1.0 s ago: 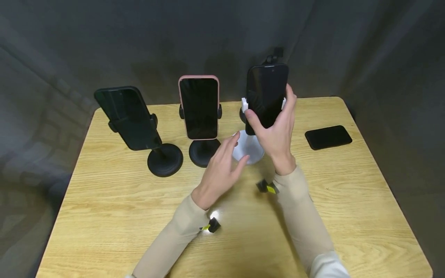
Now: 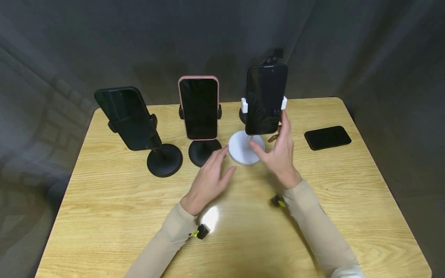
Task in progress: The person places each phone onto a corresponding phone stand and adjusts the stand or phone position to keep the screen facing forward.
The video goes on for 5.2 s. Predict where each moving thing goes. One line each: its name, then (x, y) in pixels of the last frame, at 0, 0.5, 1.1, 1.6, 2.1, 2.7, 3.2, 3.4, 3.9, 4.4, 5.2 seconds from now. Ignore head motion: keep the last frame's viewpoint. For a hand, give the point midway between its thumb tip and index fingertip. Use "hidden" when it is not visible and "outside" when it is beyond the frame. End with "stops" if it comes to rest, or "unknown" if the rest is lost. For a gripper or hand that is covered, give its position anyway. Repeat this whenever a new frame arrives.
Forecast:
black phone stand with jointed arm: (270, 61) (270, 61) (270, 61) (270, 61) (270, 61) (270, 61) (270, 61) (270, 61) (272, 61) (279, 60) (281, 116)
left hand: (234, 157) (227, 161) (218, 166) (211, 170) (206, 174) (205, 178) (208, 178) (210, 178) (216, 181) (228, 181) (263, 171)
right hand: (270, 125) (264, 136) (262, 144) (265, 145) (266, 148) (270, 137) (266, 126) (263, 125) (264, 125) (265, 125) (279, 136)

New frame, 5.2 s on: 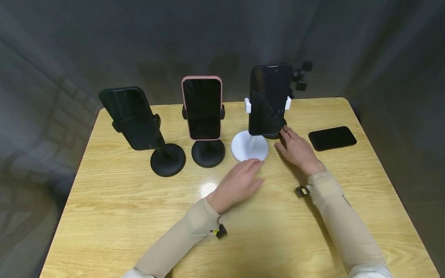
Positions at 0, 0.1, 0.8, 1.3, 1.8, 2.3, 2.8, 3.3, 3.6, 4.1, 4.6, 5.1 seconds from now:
black phone stand with jointed arm: (285, 116) (286, 116) (296, 116) (303, 123) (306, 126) stops
left hand: (266, 171) (269, 171) (282, 166) (291, 166) (293, 167) (293, 166) (292, 163) (292, 162) (295, 161) stops
right hand: (282, 136) (284, 137) (292, 148) (297, 153) (300, 156) (307, 143) (305, 143) (308, 146) (309, 148) stops

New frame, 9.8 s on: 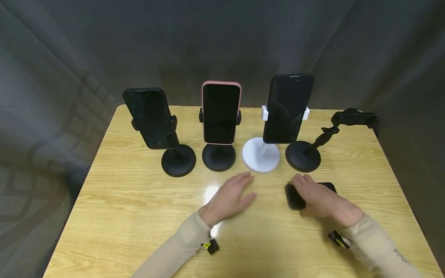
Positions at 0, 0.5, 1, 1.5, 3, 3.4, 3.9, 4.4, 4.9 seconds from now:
black smartphone with purple side button: (311, 195) (280, 196) (267, 190) (263, 184) (254, 179) (253, 179) (254, 180) (253, 182) (252, 189)
left hand: (257, 186) (250, 181) (241, 175) (242, 178) (248, 189) (246, 186) (245, 187) (245, 188) (247, 193)
right hand: (301, 200) (274, 199) (262, 193) (258, 185) (266, 168) (267, 167) (268, 168) (268, 169) (275, 164)

